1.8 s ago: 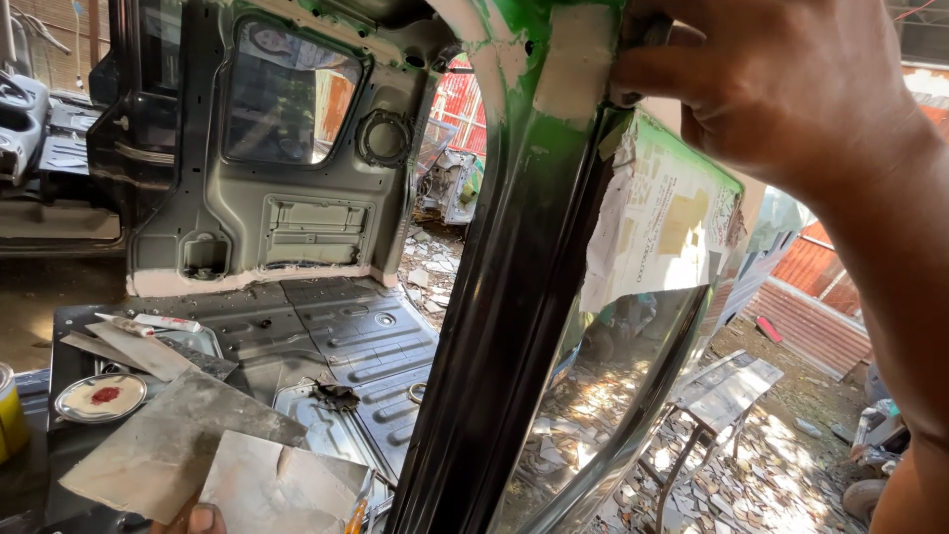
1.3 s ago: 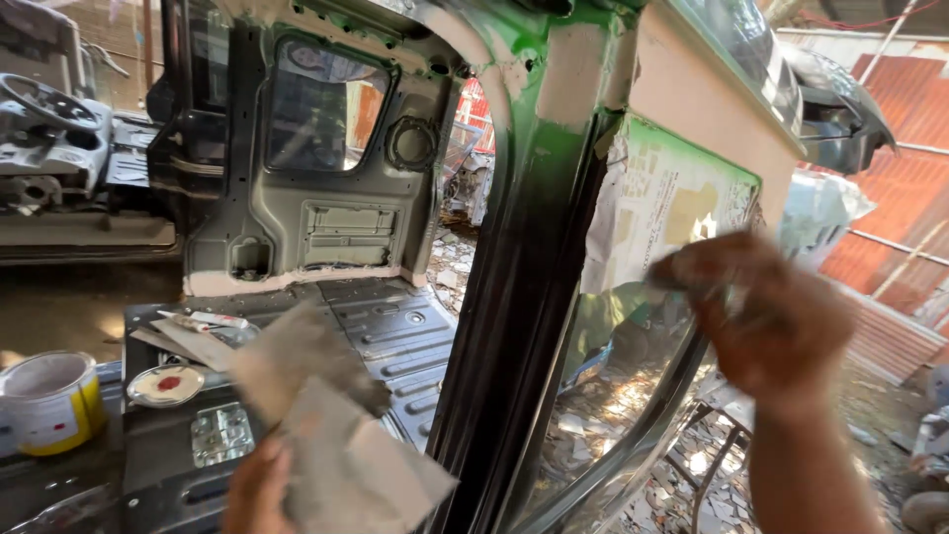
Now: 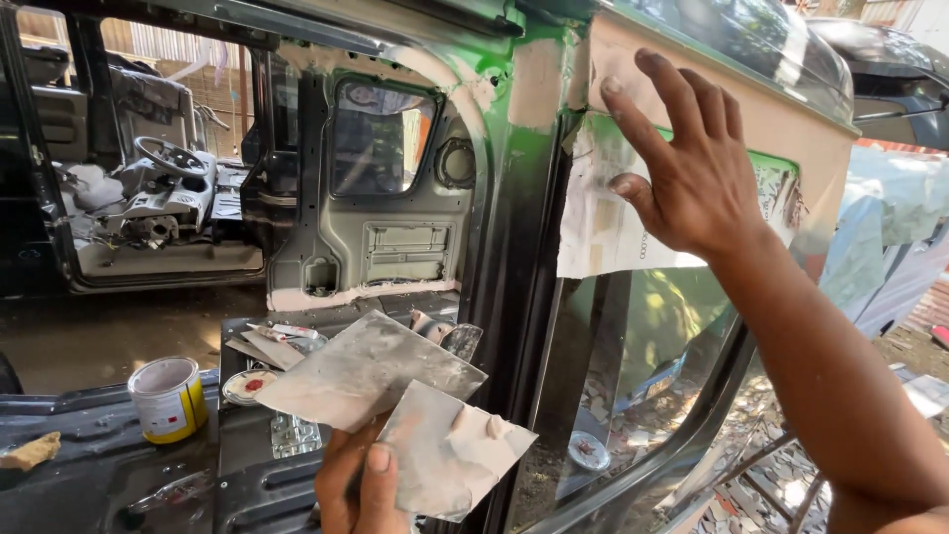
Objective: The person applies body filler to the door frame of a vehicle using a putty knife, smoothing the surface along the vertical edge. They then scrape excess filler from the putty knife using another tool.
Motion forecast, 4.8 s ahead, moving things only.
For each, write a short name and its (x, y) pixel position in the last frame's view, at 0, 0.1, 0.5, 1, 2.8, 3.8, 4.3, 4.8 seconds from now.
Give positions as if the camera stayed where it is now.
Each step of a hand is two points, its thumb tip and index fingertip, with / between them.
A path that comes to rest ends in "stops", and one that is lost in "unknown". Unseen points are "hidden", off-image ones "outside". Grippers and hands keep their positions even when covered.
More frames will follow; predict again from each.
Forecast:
pair of metal putty plates with filler: (403, 411) (406, 403) (388, 368) (400, 321) (339, 332) (351, 322) (367, 300) (396, 305)
small black spreader: (461, 343) (463, 337) (441, 297) hidden (372, 270) hidden hidden hidden
left hand: (388, 460)/(378, 433) (390, 453)/(380, 425) (361, 413)/(354, 393) (355, 345)/(350, 334) (329, 376)/(320, 362) (326, 365)/(325, 359) (338, 338)/(327, 327) (362, 336)/(359, 323)
right hand: (617, 191)/(609, 92) (610, 188)/(589, 91) (640, 143)/(653, 27) (523, 427)/(486, 317) (713, 38)/(620, 38) (685, 64)/(559, 19) (606, 220)/(592, 189) (508, 333)/(440, 304)

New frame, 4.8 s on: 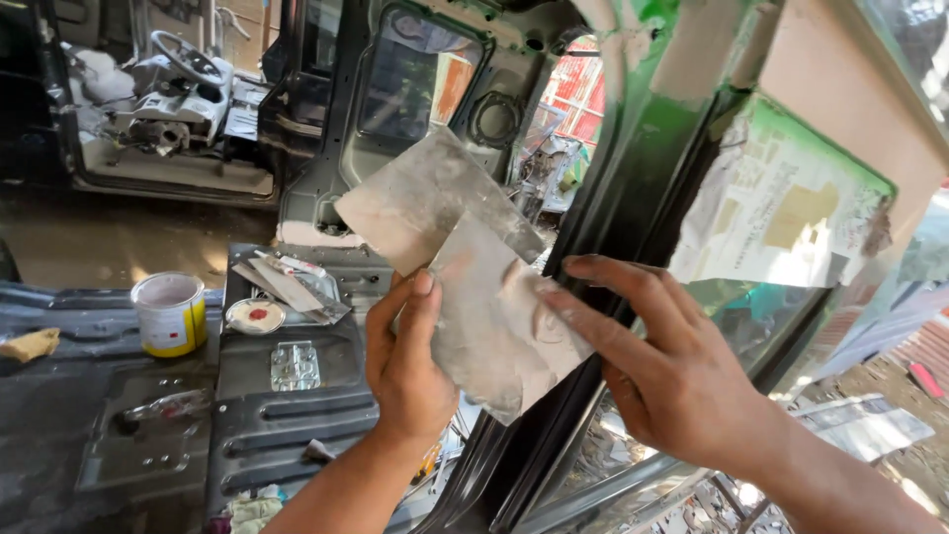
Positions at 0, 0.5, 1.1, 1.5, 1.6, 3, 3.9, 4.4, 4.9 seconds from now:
pair of metal putty plates with filler: (467, 274) (427, 269) (385, 271) (385, 271) (391, 266) (369, 257) (291, 256) (337, 262) (311, 300)
small black spreader: hidden hidden hidden hidden hidden hidden (345, 199) (393, 207) (368, 233)
left hand: (426, 303)/(423, 288) (388, 305)/(380, 297) (371, 316)/(362, 304) (354, 308)/(352, 308) (364, 308)/(362, 305) (331, 288)/(329, 290) (319, 295)/(259, 286) (371, 304)/(304, 290) (339, 337)/(272, 331)
right hand: (613, 333)/(555, 292) (766, 190)/(760, 130) (870, 21)/outside (891, 17)/outside (876, 53)/outside (753, 55)/(773, 12) outside (859, 405)/(893, 382) (663, 97)/outside

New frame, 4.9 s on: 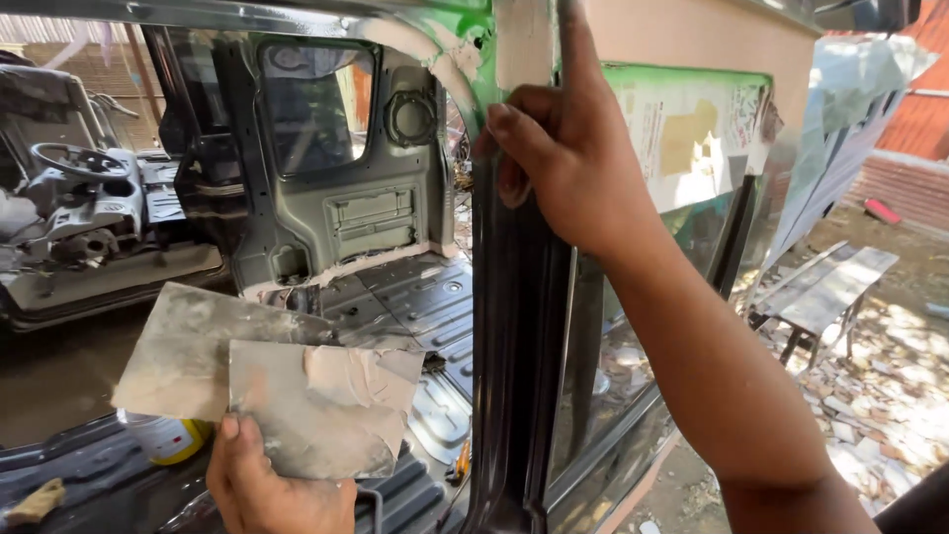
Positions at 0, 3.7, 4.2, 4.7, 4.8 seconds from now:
pair of metal putty plates with filler: (270, 383) hidden hidden (121, 477) (225, 449)
small black spreader: (301, 301) hidden hidden (188, 370) (288, 356)
right hand: (498, 111)/outside (483, 97)/(549, 15) (498, 82)/(539, 27) outside/(199, 454) outside

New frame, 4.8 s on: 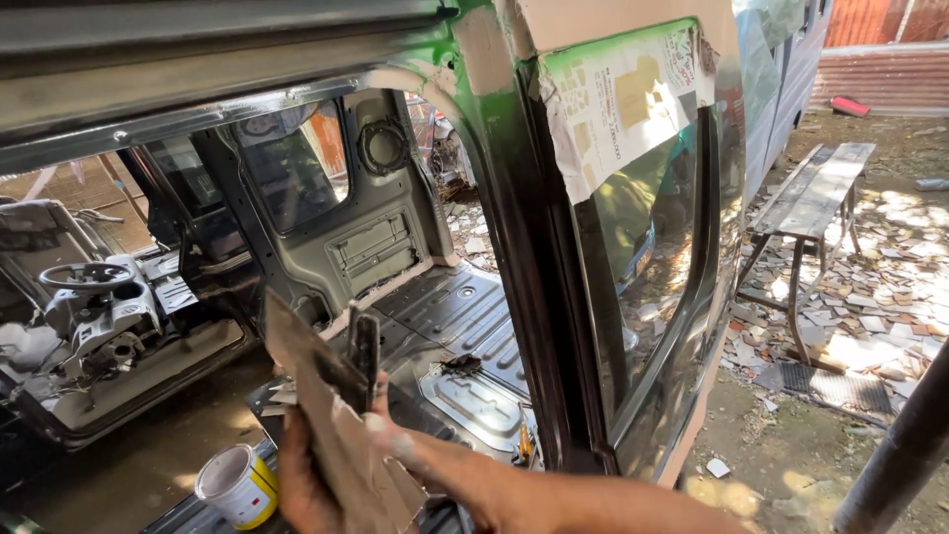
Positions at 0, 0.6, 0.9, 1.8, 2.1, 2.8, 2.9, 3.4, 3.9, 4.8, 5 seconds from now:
pair of metal putty plates with filler: (338, 430) (339, 407) (312, 418) (339, 412) (319, 424) (344, 413) (378, 397) (398, 389) (414, 373) (471, 344) (464, 354)
small black spreader: (363, 347) (359, 337) (330, 344) (358, 341) (341, 352) (365, 340) (399, 324) (411, 316) (419, 305) (482, 278) (470, 290)
left hand: (290, 420)/(324, 379) (287, 414)/(310, 365) (258, 425)/(282, 371) (287, 418)/(297, 397) (266, 432)/(300, 390) (293, 420)/(324, 374) (334, 397)/(349, 375) (350, 392)/(357, 382) (366, 378)/(372, 369) (421, 345)/(450, 335) (414, 349)/(438, 327)
right hand: outside/(353, 470) (472, 102)/outside (471, 83)/outside (454, 44)/(461, 30) (431, 50)/(438, 66) (476, 254)/(460, 190) (490, 428)/(449, 353) (628, 57)/(583, 24) outside/(513, 11) (561, 354)/(520, 315) (560, 399)/(523, 345)

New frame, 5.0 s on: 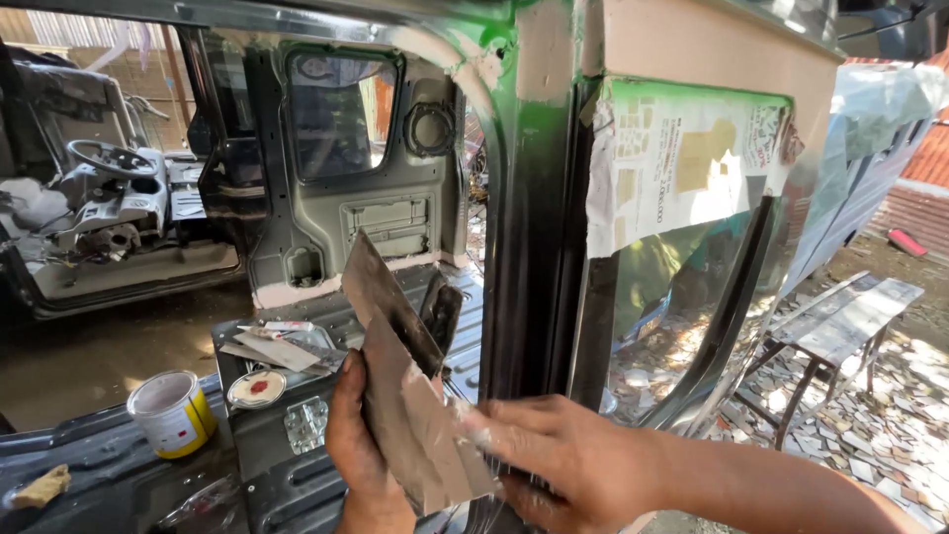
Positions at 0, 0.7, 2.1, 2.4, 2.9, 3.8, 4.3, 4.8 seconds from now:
pair of metal putty plates with filler: (408, 383) (336, 408) (326, 401) (366, 368) (330, 390) (311, 405) (296, 379) (240, 399)
small black spreader: (440, 313) (380, 335) (369, 328) (404, 303) (368, 316) (352, 332) hidden hidden
left hand: (352, 360)/(391, 343) (278, 397)/(287, 393) (265, 395)/(286, 382) (310, 356)/(360, 341) (273, 380)/(296, 373) (253, 399)/(264, 388) (275, 413)/(241, 402) (228, 442)/(202, 425)
right hand: (491, 485)/(464, 413) (660, 44)/(592, 6) (744, 9)/(719, 64) (452, 472)/(411, 389) (636, 95)/(621, 77) (534, 180)/(523, 125) (412, 420)/(395, 346) (291, 504)/(292, 408)

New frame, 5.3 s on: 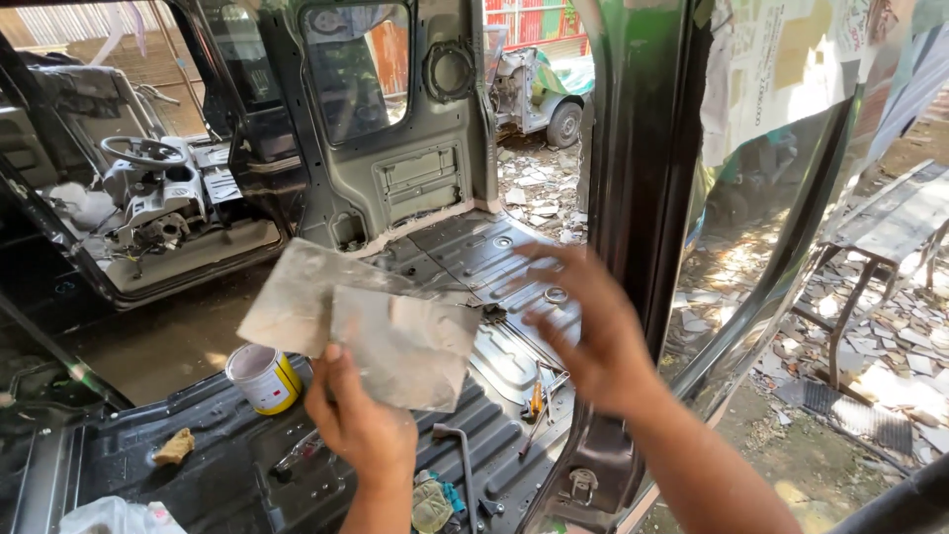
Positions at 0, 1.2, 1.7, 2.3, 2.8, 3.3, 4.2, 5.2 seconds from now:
pair of metal putty plates with filler: (363, 326) (334, 345) (323, 348) (330, 339) (323, 345) (338, 351) (358, 334) (358, 331)
small black spreader: hidden (374, 288) (355, 285) (349, 280) (344, 275) hidden hidden hidden
left hand: (339, 362)/(336, 358) (327, 392)/(317, 379) (290, 388)/(292, 385) (299, 375)/(299, 373) (322, 384)/(301, 373) (307, 396)/(302, 391) (332, 371)/(350, 353) (346, 380)/(340, 366)
right hand: (527, 308)/(512, 283) (500, 89)/outside (560, 111)/(596, 13) (531, 81)/outside (573, 113)/(593, 11) (529, 297)/(516, 240) (530, 359)/(515, 315) (553, 98)/(613, 3)

